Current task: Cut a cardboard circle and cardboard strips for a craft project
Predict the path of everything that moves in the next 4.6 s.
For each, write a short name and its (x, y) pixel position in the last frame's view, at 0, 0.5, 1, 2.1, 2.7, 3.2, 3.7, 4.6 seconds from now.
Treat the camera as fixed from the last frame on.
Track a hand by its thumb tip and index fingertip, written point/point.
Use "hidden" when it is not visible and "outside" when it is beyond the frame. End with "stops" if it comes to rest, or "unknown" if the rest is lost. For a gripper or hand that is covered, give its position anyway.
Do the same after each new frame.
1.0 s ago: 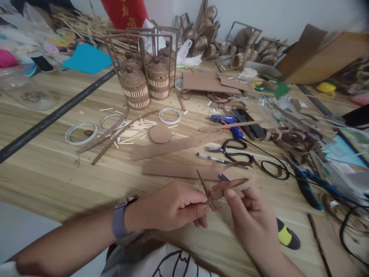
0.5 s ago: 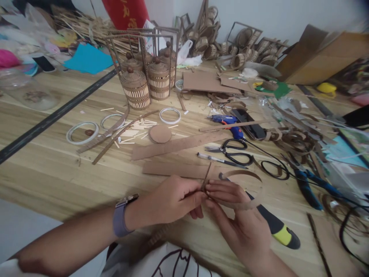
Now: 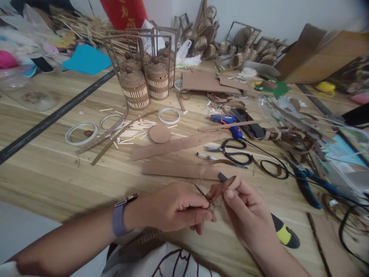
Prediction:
round cardboard disc: (224, 188) (222, 196) (221, 190) (221, 184) (218, 189) (224, 188) (226, 191) (223, 195)
thin curled cardboard strip: (211, 203) (242, 196) (240, 187) (242, 181) (244, 185) (247, 183) (253, 187) (255, 192)
left hand: (215, 215)/(196, 234) (205, 200)/(198, 209) (201, 202)/(199, 212) (203, 199)/(199, 218) (211, 193)/(205, 209) (211, 198)/(206, 210) (206, 198)/(205, 216) (208, 194)/(203, 211)
right hand: (224, 189)/(218, 199) (210, 199)/(206, 201) (212, 195)/(209, 196) (221, 187)/(216, 187) (211, 195)/(204, 192) (218, 191)/(213, 187) (220, 193)/(214, 189) (212, 196)/(210, 196)

